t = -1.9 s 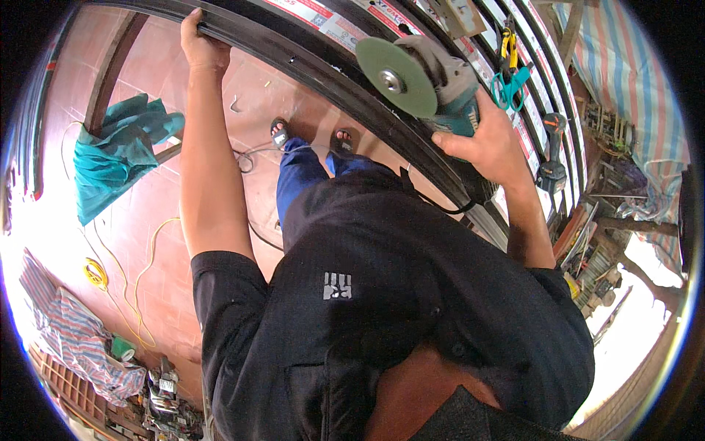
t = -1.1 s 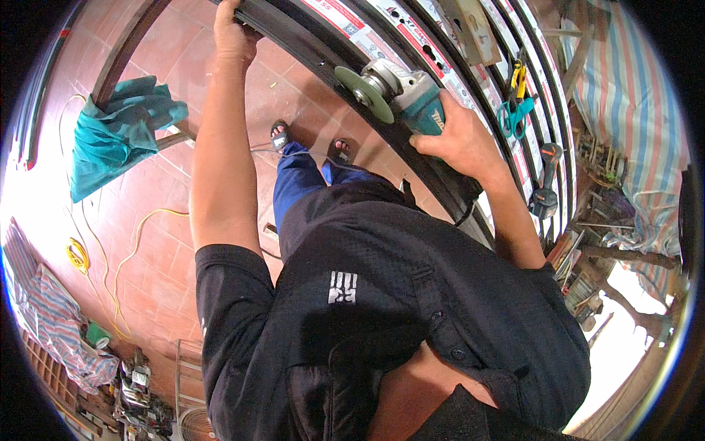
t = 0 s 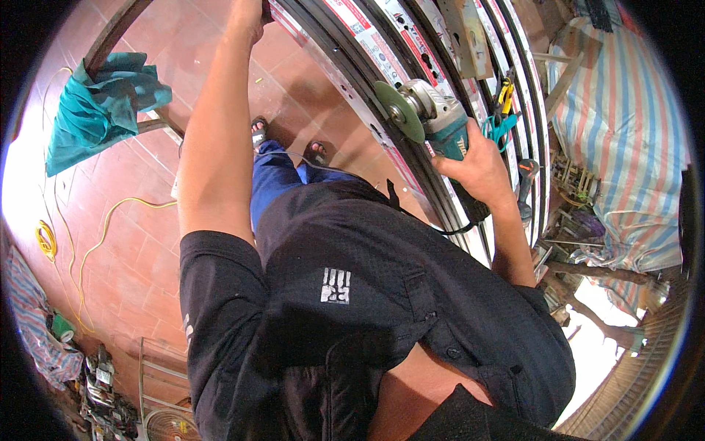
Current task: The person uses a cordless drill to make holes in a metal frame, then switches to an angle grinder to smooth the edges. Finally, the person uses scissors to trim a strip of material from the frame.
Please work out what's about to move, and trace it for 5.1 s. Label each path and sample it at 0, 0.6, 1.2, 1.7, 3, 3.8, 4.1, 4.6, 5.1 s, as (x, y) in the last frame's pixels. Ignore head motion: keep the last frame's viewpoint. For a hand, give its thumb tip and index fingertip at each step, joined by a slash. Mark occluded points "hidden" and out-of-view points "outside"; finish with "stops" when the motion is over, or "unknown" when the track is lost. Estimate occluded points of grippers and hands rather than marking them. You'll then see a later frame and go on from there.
teal angle grinder with green disc: (445, 128) (447, 123) (430, 88) (416, 64) (457, 142) (462, 153) (452, 130) (441, 107) (457, 144)
long black metal frame profile with white label film: (377, 116) (384, 120) (384, 112) (386, 111) (395, 129) (396, 133) (396, 129) (393, 123) (398, 130)
right hand: (437, 158)/(456, 127) (440, 154)/(457, 124) (422, 118)/(441, 87) (409, 93)/(431, 66) (447, 168)/(467, 137) (450, 177)/(469, 143) (440, 159)/(459, 126) (431, 136)/(450, 105) (446, 170)/(466, 136)

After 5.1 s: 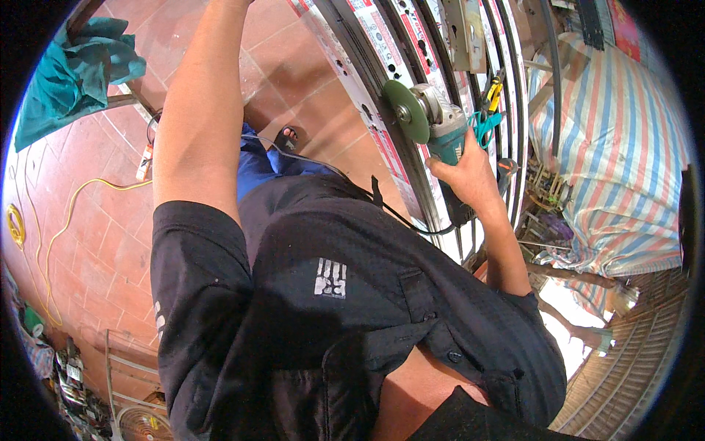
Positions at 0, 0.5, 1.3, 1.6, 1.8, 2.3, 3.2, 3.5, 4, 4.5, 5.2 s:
teal angle grinder with green disc: (445, 135) (436, 104) (437, 104) (431, 88) (431, 87) (431, 98) (428, 91) (425, 74) (426, 78) (424, 76) (421, 71)
right hand: (432, 160)/(454, 128) (423, 130)/(444, 102) (422, 131)/(444, 103) (418, 114)/(440, 86) (419, 114)/(441, 86) (420, 124)/(441, 96) (416, 118)/(437, 91) (412, 101)/(436, 73) (414, 106)/(438, 77) (413, 104)/(436, 76) (410, 99)/(432, 73)

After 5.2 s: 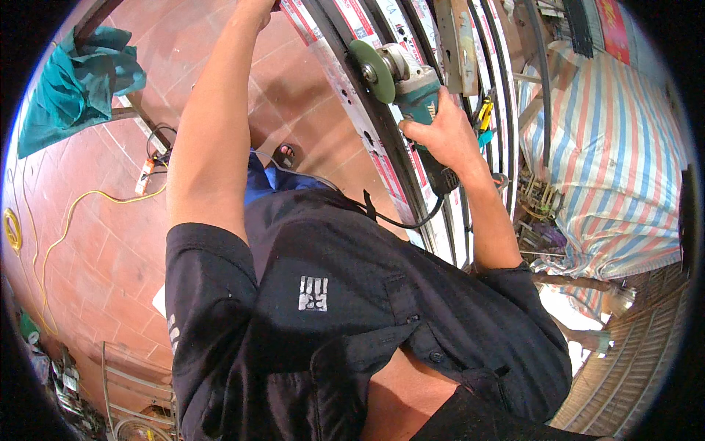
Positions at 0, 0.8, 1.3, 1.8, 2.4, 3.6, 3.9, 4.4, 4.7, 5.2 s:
teal angle grinder with green disc: (418, 97) (445, 111) (462, 151) (440, 139) (438, 141) (437, 150) (434, 146) (510, 147) (497, 141) (506, 173)
long black metal frame profile with white label film: (378, 130) (378, 130) (382, 132) (380, 133) (379, 135) (379, 137) (379, 135) (380, 110) stops
left hand: outside outside outside outside outside outside outside outside (434, 196)/(467, 174) (447, 223)/(472, 200)
right hand: (407, 124)/(427, 98) (427, 131)/(445, 101) (444, 176)/(462, 147) (427, 165)/(442, 135) (428, 164)/(444, 138) (429, 175)/(446, 148) (426, 172)/(442, 144) (511, 151)/(491, 125) (513, 131)/(487, 115) (499, 142)/(473, 130)

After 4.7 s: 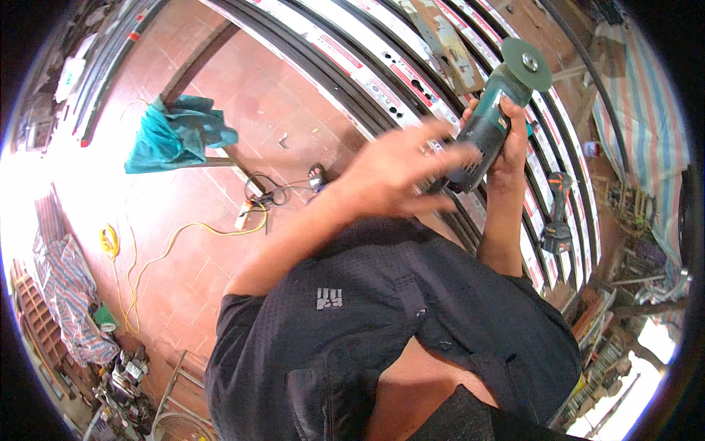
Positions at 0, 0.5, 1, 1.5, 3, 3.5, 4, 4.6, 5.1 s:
teal angle grinder with green disc: (492, 116) (496, 137) (304, 129) (184, 232) (222, 182) stops
left hand: (429, 183)/(448, 150) (451, 209)/(465, 176) (316, 194)/(288, 150) (213, 239)/(206, 243) (255, 230)/(261, 228) (216, 252)/(221, 239) (223, 279)/(222, 260) (217, 350)/(239, 321) (249, 270)/(261, 258)
right hand: (507, 100)/(481, 97) (505, 120)/(475, 118) (302, 146)/(299, 119) (160, 123)/(143, 101) unknown

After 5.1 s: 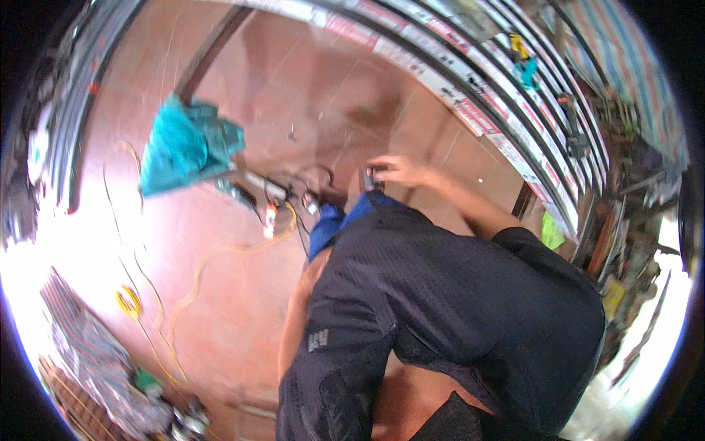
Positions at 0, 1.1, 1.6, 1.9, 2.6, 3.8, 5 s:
teal-handled scissors: (525, 74) (525, 74) (529, 92) (542, 117) (525, 116) (504, 112) (467, 113)
left hand: (329, 257)/(331, 243) (364, 199)/(355, 190) (357, 193)/(343, 192) (364, 184)/(348, 182) (358, 175)/(346, 177) (405, 128)/(392, 112) (454, 121)/(454, 106)
right hand: (386, 188)/(378, 179) (499, 44)/(512, 45) (507, 71)/(521, 50) (523, 112)/(518, 91) (510, 116)/(486, 108) (488, 111)/(469, 99) (473, 103)/(468, 91)

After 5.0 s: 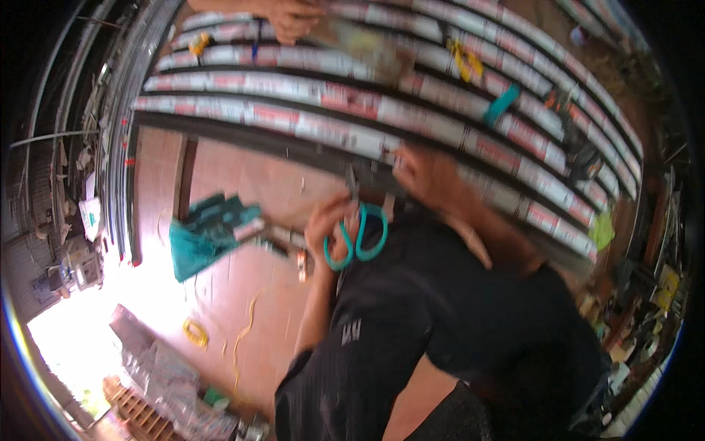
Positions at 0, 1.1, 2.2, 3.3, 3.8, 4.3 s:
long black metal frame profile with white label film: (377, 174) (378, 177) (371, 184) (364, 185) (370, 180) (368, 181)
teal-handled scissors: (355, 218) (333, 164) (370, 149) (353, 160) (379, 148) (374, 143)
left hand: (356, 221)/(351, 206) (325, 152)/(328, 153) (384, 122)/(361, 129) (346, 134)/(338, 136) (387, 122)/(363, 119) (397, 129)/(375, 121)
right hand: (398, 174)/(395, 156) (394, 200)/(388, 165) (392, 213)/(375, 181) (392, 210)/(377, 176) stops

